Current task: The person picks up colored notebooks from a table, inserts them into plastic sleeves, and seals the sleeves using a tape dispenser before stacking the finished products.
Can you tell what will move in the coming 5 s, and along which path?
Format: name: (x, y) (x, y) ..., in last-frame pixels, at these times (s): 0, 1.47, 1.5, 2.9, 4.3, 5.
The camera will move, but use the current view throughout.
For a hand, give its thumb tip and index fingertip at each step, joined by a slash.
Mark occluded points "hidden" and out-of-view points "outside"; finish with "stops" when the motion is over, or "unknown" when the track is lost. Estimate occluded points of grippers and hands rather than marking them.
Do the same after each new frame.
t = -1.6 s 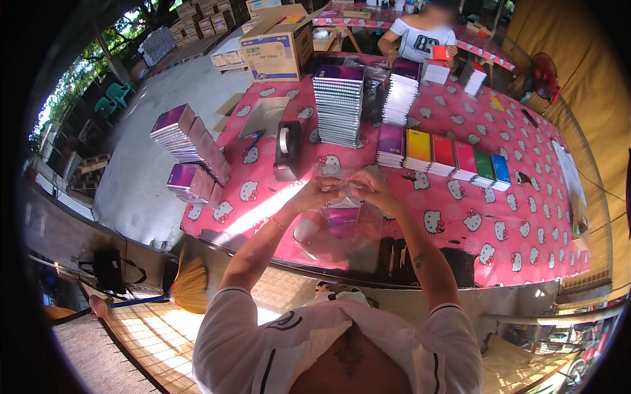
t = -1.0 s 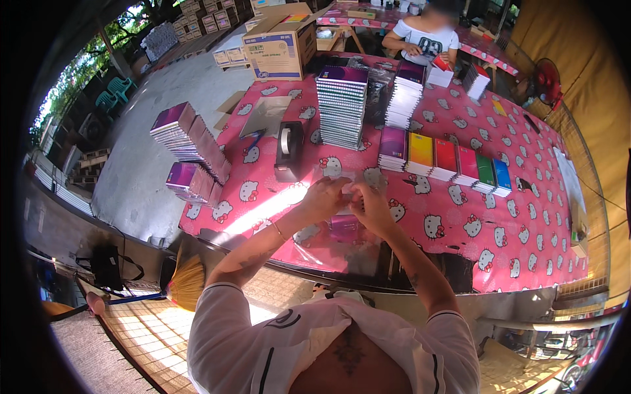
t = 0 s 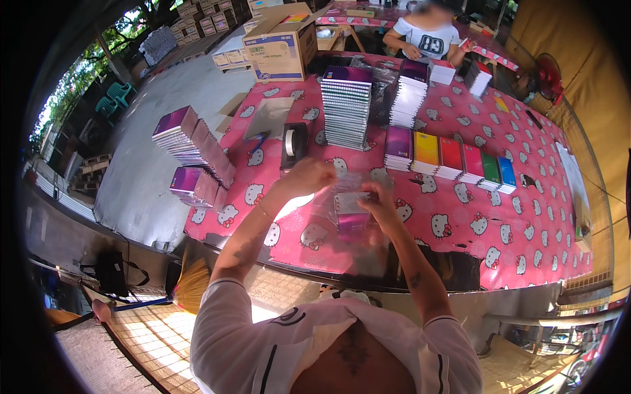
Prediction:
plastic-wrapped notebook bundle with purple cover: (352, 213) (360, 222) (360, 222) (355, 227) stops
left hand: (333, 182)/(332, 178) (301, 171)/(303, 164) (291, 163)/(292, 157) (346, 207)/(354, 203) (357, 217)/(368, 208) (347, 222)/(353, 204)
right hand: (359, 202)/(363, 188) (378, 193)/(381, 182) (380, 191)/(383, 180) (365, 218)/(362, 209) (355, 210)/(352, 194) (359, 228)/(357, 216)

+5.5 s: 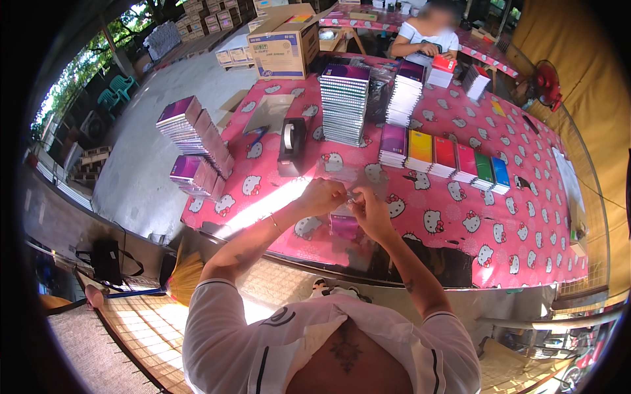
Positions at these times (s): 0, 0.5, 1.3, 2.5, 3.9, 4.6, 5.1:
plastic-wrapped notebook bundle with purple cover: (344, 218) (346, 214) (349, 216) (181, 159) stops
green spiral notebook: (484, 166) (484, 166) (484, 166) (484, 166) (461, 230) hidden hidden
red spiral notebook: (444, 153) (444, 153) (444, 153) (444, 153) (444, 153) (457, 233) (458, 233)
yellow spiral notebook: (420, 147) (420, 147) (420, 147) (420, 147) (420, 147) (420, 147) (442, 181)
left hand: (345, 200)/(342, 195) (321, 168)/(312, 161) (343, 192)/(340, 187) (169, 162)/(170, 180) (454, 218)/(458, 204) (461, 209)/(449, 206) (445, 154)/(439, 159)
right hand: (350, 209)/(355, 192) (356, 202)/(360, 192) (356, 203)/(361, 186) (352, 212)/(351, 202) (469, 187)/(470, 174) (473, 182)/(472, 173) (470, 191)/(469, 186)

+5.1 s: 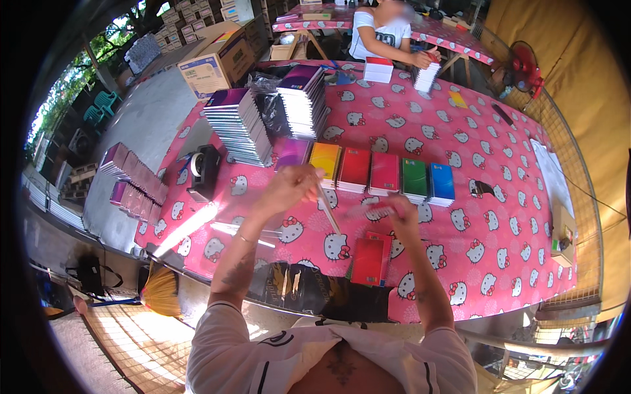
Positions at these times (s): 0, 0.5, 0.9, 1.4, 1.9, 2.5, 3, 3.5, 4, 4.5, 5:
stack of assorted colored spiral notebooks: (371, 262) (371, 262) (370, 259) (367, 260) (372, 258) (343, 261) (344, 284) (342, 271) (350, 276) (294, 260) (252, 229)
yellow spiral notebook: (326, 205) (368, 256) (361, 276) (356, 279) hidden hidden hidden hidden hidden hidden hidden
pink spiral notebook: (385, 170) (392, 170) (377, 249) (371, 255) hidden hidden hidden hidden hidden hidden hidden
purple spiral notebook: (294, 154) (294, 154) (294, 154) (292, 154) (375, 253) (337, 257) hidden hidden hidden hidden hidden
left hand: (320, 174)/(321, 180) (386, 186)/(390, 176) (351, 265)/(364, 255) (296, 173)/(302, 162) (370, 287)/(376, 273) (325, 264)/(331, 259) (324, 301)/(329, 269) (336, 285)/(338, 251) (343, 300)/(351, 260) (281, 255)/(277, 243) (241, 219)/(235, 228)
right hand: (389, 210)/(385, 204) (419, 198)/(416, 186) (394, 261)/(400, 249) (379, 258)/(393, 243) (390, 256)/(388, 251) (339, 262)/(359, 247) (366, 298)/(371, 258) (335, 300)/(367, 259) (331, 278)/(353, 261) (300, 278)/(309, 258) (258, 234)/(268, 237)

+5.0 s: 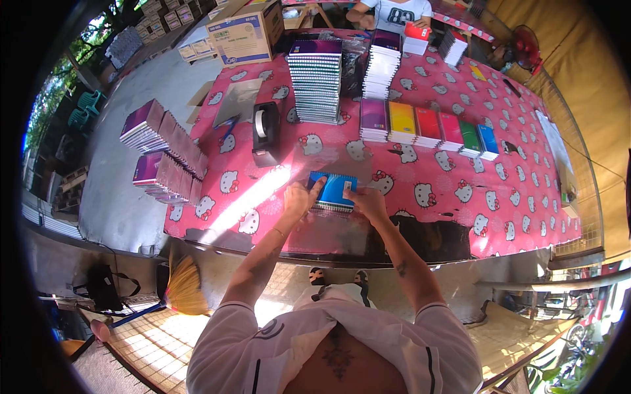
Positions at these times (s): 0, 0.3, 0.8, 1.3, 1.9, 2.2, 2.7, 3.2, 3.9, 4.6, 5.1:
clear plastic wrapping sheet: (332, 202) (332, 202) (327, 202) (331, 194) (330, 179) (333, 172) (338, 175) (336, 175) (330, 185) stops
left hand: (326, 180)/(309, 193) (312, 181)/(301, 189) (296, 224)/(298, 221) (303, 184)/(305, 187) (310, 164)/(308, 168) (332, 158)/(332, 154) (332, 153)/(333, 147) (333, 148)/(337, 142) (326, 199)/(330, 185) (265, 161)/(257, 152) (255, 157)/(253, 161)
right hand: (346, 194)/(350, 197) (363, 202)/(368, 199) (353, 230)/(353, 225) (362, 191)/(360, 194) (312, 217)/(317, 195) (312, 216)/(314, 195) (312, 215)/(314, 195) (312, 215)/(313, 194) (316, 214)/(318, 193) (340, 208)/(337, 193) (341, 210)/(339, 194)

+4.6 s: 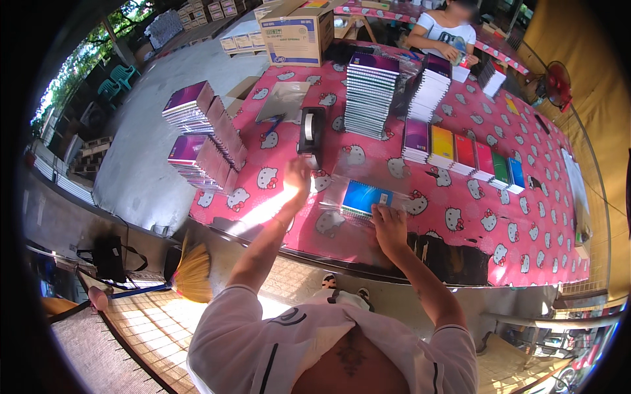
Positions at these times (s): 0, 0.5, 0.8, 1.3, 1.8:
left hand: (309, 165)/(302, 154) (298, 160)/(295, 162) (368, 201)/(360, 203) (371, 225)/(373, 211) (315, 163)/(310, 154)
right hand: (375, 222)/(375, 207) (375, 223)/(376, 208) (373, 224)/(375, 210) (367, 192)/(367, 182) (385, 202)/(383, 186)

